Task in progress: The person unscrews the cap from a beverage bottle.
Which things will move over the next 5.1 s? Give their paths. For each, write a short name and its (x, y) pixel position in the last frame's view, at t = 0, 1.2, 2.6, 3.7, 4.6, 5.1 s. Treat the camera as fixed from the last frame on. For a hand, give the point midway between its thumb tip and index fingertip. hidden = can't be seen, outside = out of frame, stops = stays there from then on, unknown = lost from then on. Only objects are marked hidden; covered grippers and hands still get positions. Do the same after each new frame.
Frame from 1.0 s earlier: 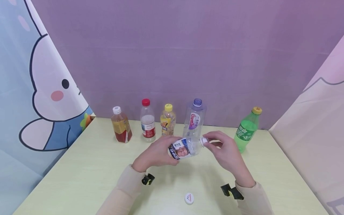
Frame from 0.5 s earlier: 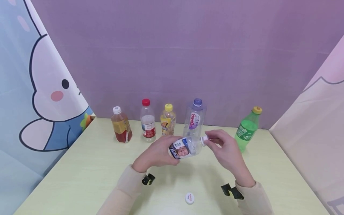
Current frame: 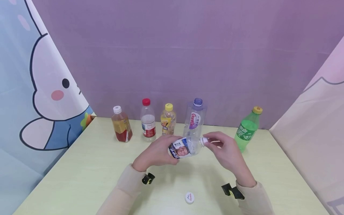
small clear water bottle with portrait label: (181, 148) (181, 149) (181, 148) (178, 142) (177, 139) (176, 138)
white cap with square printed mark: (205, 141) (205, 142) (205, 141) (209, 141) (207, 174) (205, 187)
left hand: (180, 151) (180, 151) (180, 150) (178, 146) (179, 141) (178, 139)
right hand: (204, 140) (204, 140) (204, 140) (208, 141) (205, 176) (202, 190)

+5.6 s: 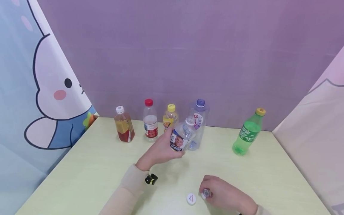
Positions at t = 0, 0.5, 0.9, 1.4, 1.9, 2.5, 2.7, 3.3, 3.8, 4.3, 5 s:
small clear water bottle with portrait label: (180, 140) (182, 142) (185, 146) (192, 147) (202, 146) (213, 150) (216, 148) (224, 147) (225, 142) (222, 139) (222, 135)
left hand: (181, 139) (183, 141) (186, 145) (193, 145) (203, 145) (213, 153) (215, 152) (220, 149) (219, 147) (218, 142) (217, 138)
right hand: (202, 198) (202, 201) (203, 202) (218, 171) (239, 147) (256, 130) (257, 128) (256, 123) (253, 122) (252, 122) (251, 123)

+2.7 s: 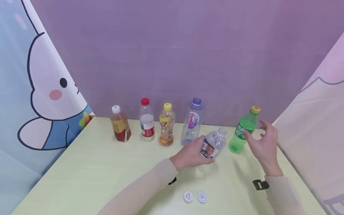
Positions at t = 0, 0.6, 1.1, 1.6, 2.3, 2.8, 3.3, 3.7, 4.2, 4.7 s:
small clear water bottle with portrait label: (210, 148) (218, 146) (218, 141) (216, 138) (217, 134) (217, 132) (217, 132) (218, 123) stops
green Sprite bottle: (243, 131) (243, 131) (244, 130) (244, 130) (244, 131) (241, 133) (240, 134) (240, 136) (236, 137) (229, 139)
golden yellow Sprite cap: (255, 109) (255, 109) (255, 110) (255, 110) (254, 110) (252, 112) (252, 113) (251, 114) (250, 113) (248, 114)
left hand: (211, 150) (217, 147) (216, 145) (214, 140) (214, 136) (213, 138) (212, 141) (210, 144) (214, 149) (219, 148)
right hand: (252, 126) (251, 121) (248, 120) (247, 120) (246, 121) (245, 123) (246, 123) (245, 124) (241, 125) (235, 126)

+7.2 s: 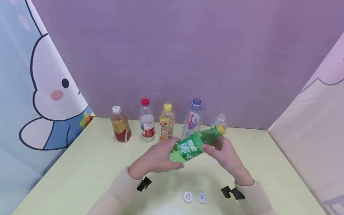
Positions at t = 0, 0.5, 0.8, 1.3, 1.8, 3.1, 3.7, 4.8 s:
green Sprite bottle: (192, 147) (187, 149) (185, 149) (185, 150) (186, 152) (183, 151) stops
golden yellow Sprite cap: (221, 130) (217, 132) (214, 133) (215, 138) (216, 143) (213, 140) (214, 144) (212, 143)
left hand: (183, 155) (178, 157) (176, 156) (174, 156) (174, 157) (173, 156) stops
right hand: (201, 140) (202, 140) (212, 137) (217, 135) (211, 140) (210, 141) stops

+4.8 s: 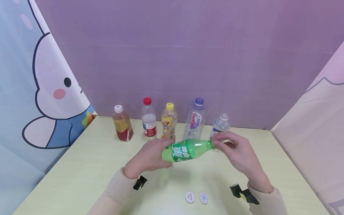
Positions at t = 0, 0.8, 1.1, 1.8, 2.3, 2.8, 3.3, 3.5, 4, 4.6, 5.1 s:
green Sprite bottle: (185, 150) (184, 150) (184, 149) (184, 150) (184, 149) (184, 150) (184, 149) (184, 149) (183, 149) (180, 144) (177, 138)
golden yellow Sprite cap: (215, 143) (215, 142) (215, 142) (215, 141) (214, 142) (215, 142) (215, 141) (215, 142) (215, 141) (220, 137) (212, 142)
right hand: (212, 142) (212, 140) (211, 143) (212, 139) (211, 143) (213, 140) (213, 142) (212, 142) (212, 140) (218, 137) (210, 143)

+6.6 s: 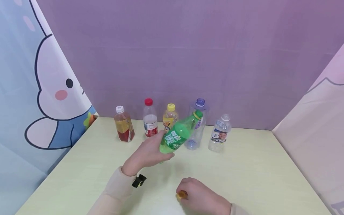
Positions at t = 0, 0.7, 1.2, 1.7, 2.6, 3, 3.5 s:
green Sprite bottle: (177, 136) (178, 137) (180, 139) (184, 143) (191, 148) (196, 149) (201, 149)
left hand: (171, 144) (172, 145) (175, 146) (179, 149) (186, 155) (173, 132) (169, 117)
right hand: (176, 200) (173, 197) (184, 163) (193, 138) (195, 138) (201, 138) (205, 139)

